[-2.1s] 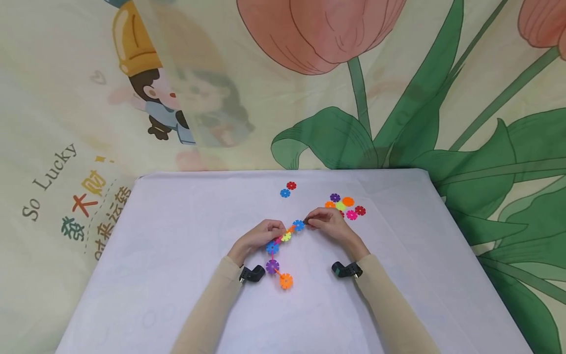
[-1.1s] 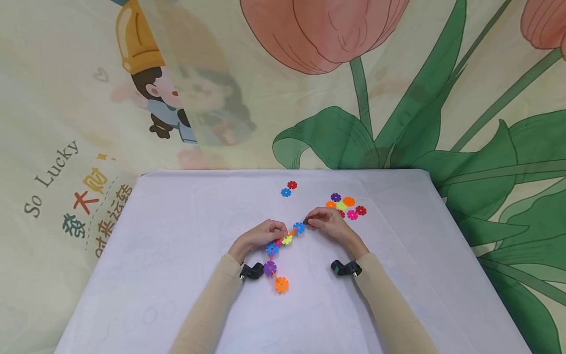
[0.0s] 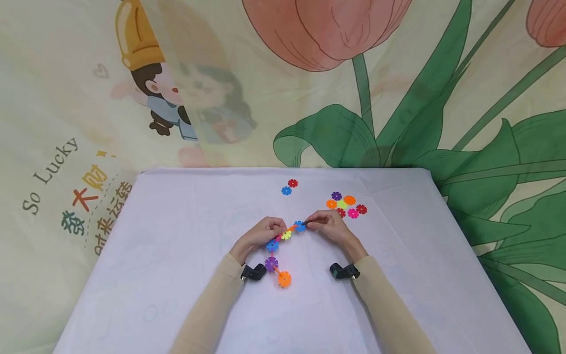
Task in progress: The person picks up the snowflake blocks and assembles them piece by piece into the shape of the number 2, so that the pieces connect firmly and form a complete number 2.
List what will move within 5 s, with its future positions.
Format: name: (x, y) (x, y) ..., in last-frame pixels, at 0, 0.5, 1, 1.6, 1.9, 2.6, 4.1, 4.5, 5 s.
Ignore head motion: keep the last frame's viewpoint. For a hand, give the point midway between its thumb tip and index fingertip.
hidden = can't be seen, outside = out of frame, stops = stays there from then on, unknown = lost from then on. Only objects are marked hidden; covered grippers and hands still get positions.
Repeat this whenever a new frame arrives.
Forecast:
brown snowflake block: (306, 223) (304, 219) (295, 212) (295, 212) (297, 214) (299, 217) (299, 219) stops
blue snowflake block: (286, 191) (286, 191) (286, 190) (295, 201) (306, 209) (305, 212) (305, 215) (303, 216) (302, 219)
left hand: (284, 234) (283, 233) (273, 231) (274, 231) (275, 232) (277, 233) (288, 224) stops
right hand: (305, 223) (305, 217) (286, 192) (294, 197) (306, 205) (304, 207) (304, 208) (304, 211) (302, 213)

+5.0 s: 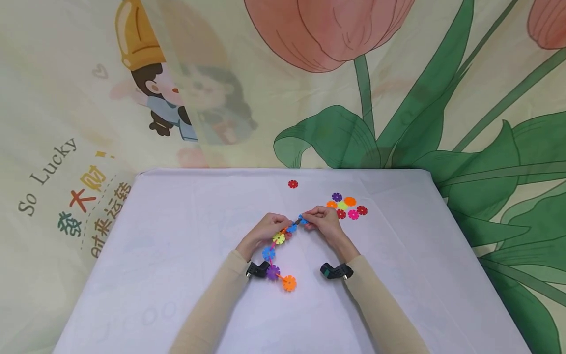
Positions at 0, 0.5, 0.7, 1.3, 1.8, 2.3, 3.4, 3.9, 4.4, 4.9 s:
red snowflake block: (293, 184) (293, 184) (293, 184) (292, 184) (299, 200) (310, 211) (310, 211) (310, 214) stops
right hand: (302, 215) (302, 211) (303, 202) (292, 186) (300, 197) (311, 210) (311, 209) (309, 212) (307, 217) (306, 218)

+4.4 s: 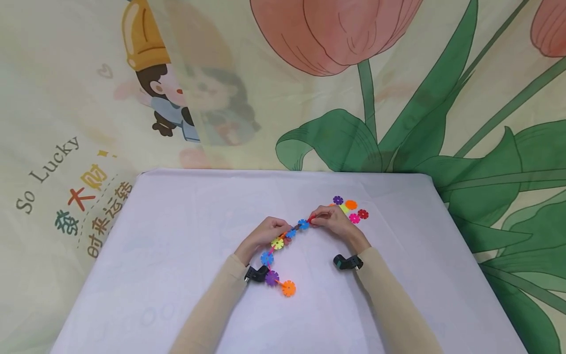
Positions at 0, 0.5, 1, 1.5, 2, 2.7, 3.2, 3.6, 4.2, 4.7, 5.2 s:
orange snowflake block: hidden hidden hidden hidden hidden (331, 208) (333, 209) (332, 208) (320, 213) (318, 215) (315, 214)
right hand: (308, 220) (308, 221) (308, 223) (309, 217) (311, 215) (331, 212) (335, 211) (332, 209) (320, 209) stops

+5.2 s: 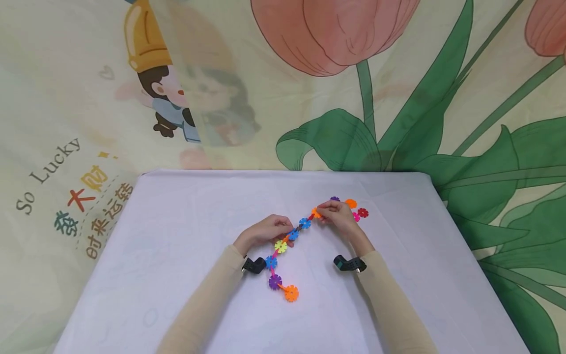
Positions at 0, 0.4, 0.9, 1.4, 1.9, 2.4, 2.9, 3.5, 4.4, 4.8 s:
multicolored snowflake block chain: (280, 247) (279, 250) (279, 251) (279, 254) (281, 254) (280, 253) (281, 249) (284, 241) (291, 240) (293, 238)
brown snowflake block: (299, 229) (297, 230) (297, 231) (295, 232) (296, 232) (295, 231) (292, 226) (290, 215) stops
blue snowflake block: (304, 224) (303, 225) (303, 226) (302, 228) (302, 227) (301, 226) (298, 220) (295, 208) stops
red snowflake block: (311, 217) (310, 219) (310, 220) (308, 223) (308, 222) (306, 221) (302, 213) (298, 200) (295, 196) (294, 194)
orange snowflake block: (316, 213) (315, 215) (315, 215) (313, 220) (312, 220) (312, 217) (307, 208) (301, 194) (297, 189) (295, 187)
left hand: (292, 233) (296, 230) (299, 229) (299, 230) (300, 229) (298, 229) (295, 223) (292, 211) stops
right hand: (317, 209) (316, 211) (315, 211) (314, 215) (314, 214) (313, 212) (309, 219) (289, 238) stops

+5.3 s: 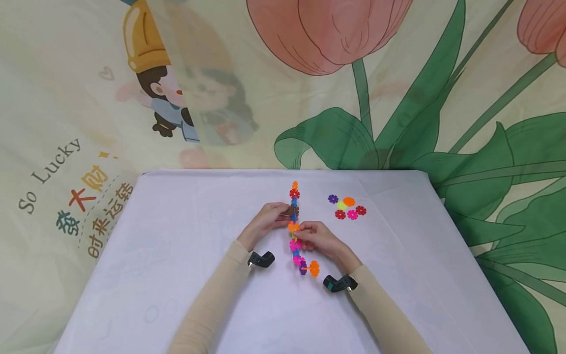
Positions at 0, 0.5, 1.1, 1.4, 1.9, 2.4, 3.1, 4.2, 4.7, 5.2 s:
multicolored snowflake block chain: (294, 235) (297, 234) (296, 235) (296, 235) (294, 236) (293, 238) (292, 243) (292, 245) stops
brown snowflake block: (294, 210) (293, 209) (294, 209) (294, 209) (292, 210) (289, 212) (291, 217) (291, 220) stops
blue snowflake block: (294, 203) (293, 202) (290, 202) (291, 202) (291, 202) (287, 205) (289, 209) (290, 212) stops
red snowflake block: (294, 194) (291, 195) (288, 194) (289, 194) (290, 193) (286, 197) (288, 201) (288, 205) stops
orange snowflake block: (294, 186) (290, 187) (285, 187) (286, 187) (288, 187) (285, 190) (287, 194) (287, 197) stops
right hand: (293, 235) (294, 233) (295, 233) (295, 233) (294, 234) (294, 233) (295, 236) (313, 216) (336, 200) (325, 198)

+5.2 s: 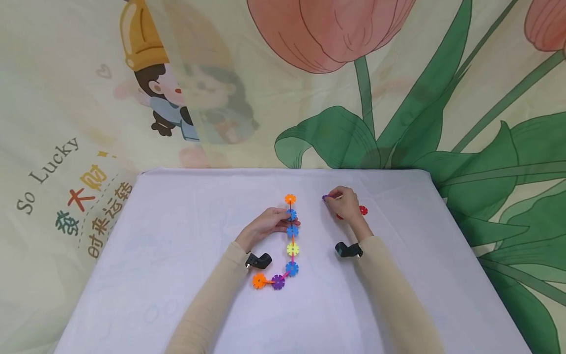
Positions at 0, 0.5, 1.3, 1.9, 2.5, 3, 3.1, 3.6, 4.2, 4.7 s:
multicolored snowflake block chain: (293, 250) (293, 251) (292, 261) stops
brown snowflake block: (292, 222) (293, 224) (296, 234) stops
blue snowflake block: (292, 214) (292, 217) (295, 225) stops
red snowflake block: (291, 206) (291, 209) (295, 217) stops
orange snowflake block: (290, 200) (290, 201) (294, 208) (292, 210) stops
purple snowflake block: (325, 198) (304, 208) (306, 211) (301, 214) stops
right hand: (326, 198) (305, 205) (306, 209) (303, 213) (300, 217) stops

